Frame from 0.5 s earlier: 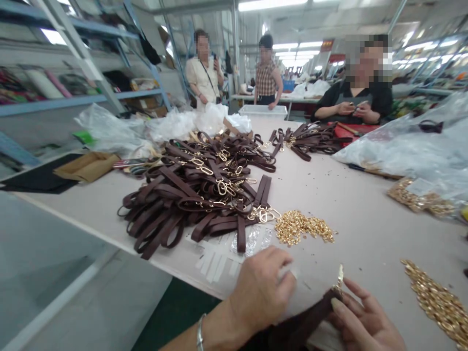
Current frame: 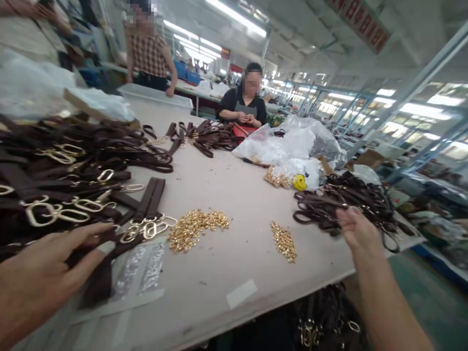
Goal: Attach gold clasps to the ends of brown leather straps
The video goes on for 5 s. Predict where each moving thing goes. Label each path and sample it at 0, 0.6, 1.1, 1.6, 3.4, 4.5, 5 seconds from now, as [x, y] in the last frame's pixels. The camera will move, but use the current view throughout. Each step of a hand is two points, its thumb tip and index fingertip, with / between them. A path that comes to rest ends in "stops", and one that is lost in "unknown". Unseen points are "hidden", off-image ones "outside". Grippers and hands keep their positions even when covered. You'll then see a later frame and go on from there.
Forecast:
brown leather strap with gold clasp: hidden hidden [65, 318] outside [190, 302] hidden hidden
right hand: [343, 204]/[352, 212] [228, 279]/[225, 269] [188, 269]/[176, 265] [198, 269]/[201, 261] [217, 308]/[215, 309] [295, 259]/[294, 260] [296, 261]/[295, 261]

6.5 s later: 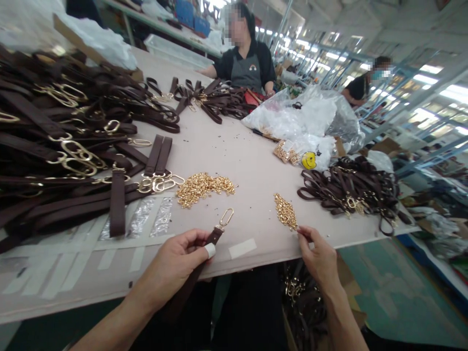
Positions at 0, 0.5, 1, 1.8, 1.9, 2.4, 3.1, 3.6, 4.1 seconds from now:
brown leather strap with gold clasp: [199, 265] [217, 257] [233, 250] [225, 246] [224, 246] [224, 252] [209, 287] [214, 291] [215, 281]
left hand: [215, 248]/[217, 243] [367, 235]/[353, 220] [246, 246]/[244, 243] [226, 254]/[236, 246] [226, 254]/[236, 247] [222, 258]/[237, 250] [236, 257]/[238, 250] [240, 268]/[241, 251] [235, 256]/[242, 254]
right hand: [305, 235]/[302, 228] [306, 229]/[300, 222] [300, 233]/[294, 230] [238, 249]/[237, 247] [238, 249]/[236, 250] [235, 250]/[242, 245] [249, 243]/[255, 219] [250, 236]/[256, 228] [251, 230]/[250, 225]

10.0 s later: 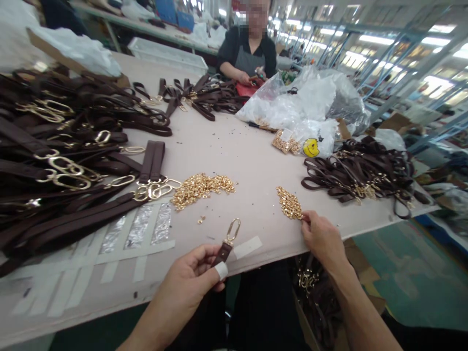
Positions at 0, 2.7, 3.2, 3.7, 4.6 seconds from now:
left hand: [229, 265]/[228, 254] [164, 228]/[171, 213] unknown

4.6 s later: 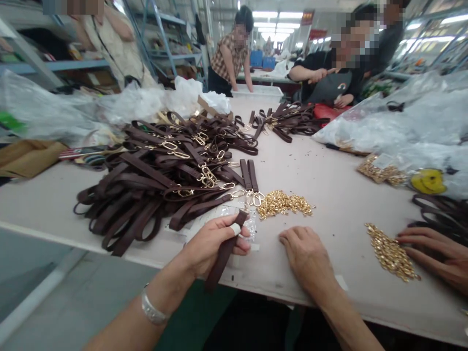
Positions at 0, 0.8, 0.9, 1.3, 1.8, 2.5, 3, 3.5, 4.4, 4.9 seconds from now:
brown leather strap with gold clasp: [226, 251] [262, 259] [266, 260] [266, 261] [266, 265] [260, 257] [275, 261] [282, 263] [296, 263] [293, 260]
right hand: [285, 239]/[284, 242] [294, 246]/[294, 251] [294, 247]/[294, 251] [293, 245]/[287, 245] [293, 250]/[287, 254] [296, 248]/[291, 249] [302, 256]/[299, 255] [293, 265]/[291, 262] [313, 260]/[316, 258] [379, 223]/[368, 222]

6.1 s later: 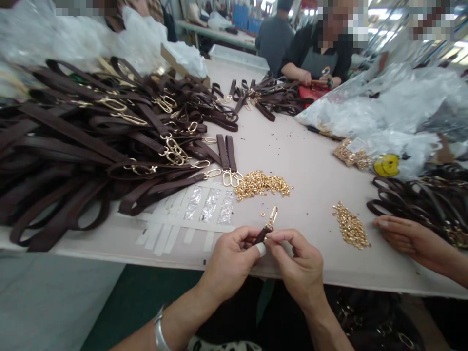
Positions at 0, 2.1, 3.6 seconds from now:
brown leather strap with gold clasp: [157, 192] [128, 196] [241, 248]
left hand: [264, 250]/[271, 240] [184, 183]/[187, 184] [254, 255]/[267, 238]
right hand: [272, 241]/[270, 240] [369, 204]/[360, 198] [255, 249]/[254, 247]

